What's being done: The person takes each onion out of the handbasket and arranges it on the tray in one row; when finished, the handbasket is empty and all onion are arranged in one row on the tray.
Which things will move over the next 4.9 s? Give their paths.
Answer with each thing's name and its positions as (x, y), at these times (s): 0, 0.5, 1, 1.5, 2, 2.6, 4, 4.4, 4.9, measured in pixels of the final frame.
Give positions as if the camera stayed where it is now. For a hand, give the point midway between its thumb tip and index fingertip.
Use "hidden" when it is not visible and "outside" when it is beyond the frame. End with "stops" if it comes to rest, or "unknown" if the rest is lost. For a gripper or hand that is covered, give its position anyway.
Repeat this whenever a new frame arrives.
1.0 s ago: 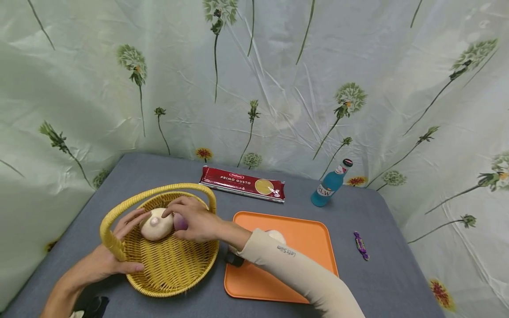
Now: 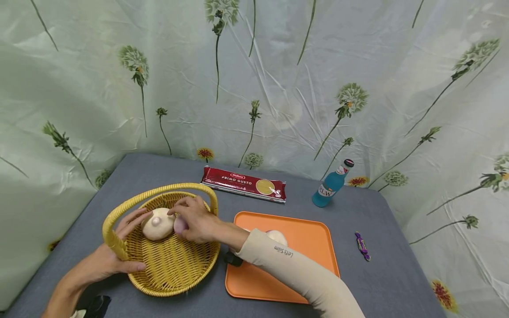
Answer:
purple and white onion: (182, 224) (180, 228) (178, 228) (179, 234) (188, 237) (206, 239) (265, 233) (276, 234) (289, 232)
right hand: (170, 225) (171, 230) (166, 229) (166, 235) (174, 237) (195, 239) (253, 236) (263, 236) (279, 230)

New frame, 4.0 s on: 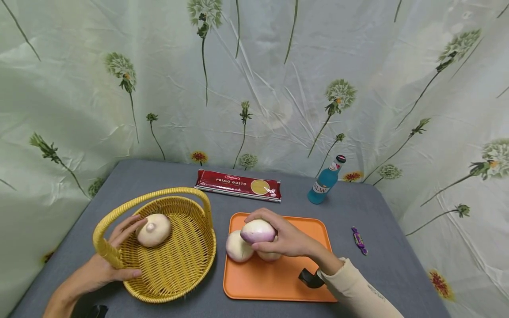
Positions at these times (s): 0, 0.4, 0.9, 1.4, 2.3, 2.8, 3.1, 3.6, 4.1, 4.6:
purple and white onion: (258, 233) (269, 234) (283, 231) (293, 232) (300, 237) (300, 240) (300, 240) (299, 244) (299, 246) (298, 248)
right hand: (246, 237) (257, 237) (273, 229) (282, 230) (290, 237) (290, 240) (289, 241) (287, 246) (287, 249) (286, 252)

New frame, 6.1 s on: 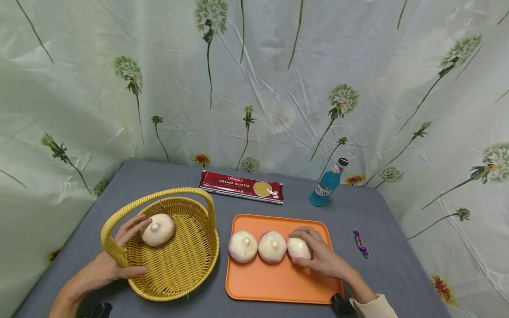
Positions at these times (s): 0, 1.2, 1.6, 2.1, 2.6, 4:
right hand: (289, 250) (285, 243) (279, 242) (269, 241) (252, 244) (193, 250)

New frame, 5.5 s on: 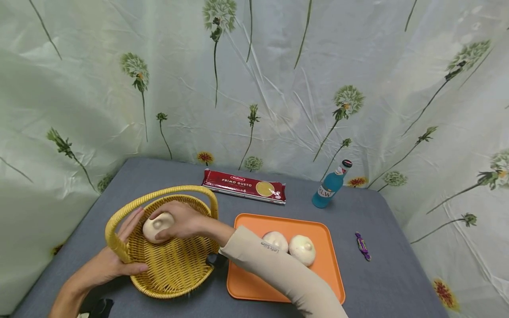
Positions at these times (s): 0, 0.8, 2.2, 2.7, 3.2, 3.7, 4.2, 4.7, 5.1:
purple and white onion: (158, 228) (159, 232) (161, 248) (166, 252) (176, 257) (187, 255) (204, 251) (223, 244) (238, 243)
right hand: (148, 230) (152, 232) (151, 247) (155, 250) (164, 256) (178, 253) (197, 248) (217, 241) (233, 239)

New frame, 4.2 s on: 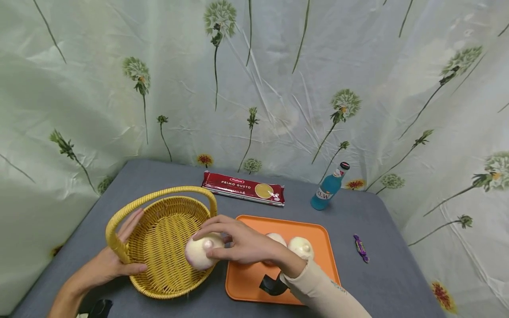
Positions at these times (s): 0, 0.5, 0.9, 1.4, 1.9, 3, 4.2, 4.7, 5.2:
purple and white onion: (204, 251) (222, 244) (237, 243) (251, 239) (269, 237) (305, 241) (324, 242) (327, 246) (328, 252)
right hand: (197, 247) (217, 241) (232, 239) (248, 236) (266, 235) (304, 237) (323, 238) (328, 240) (327, 246)

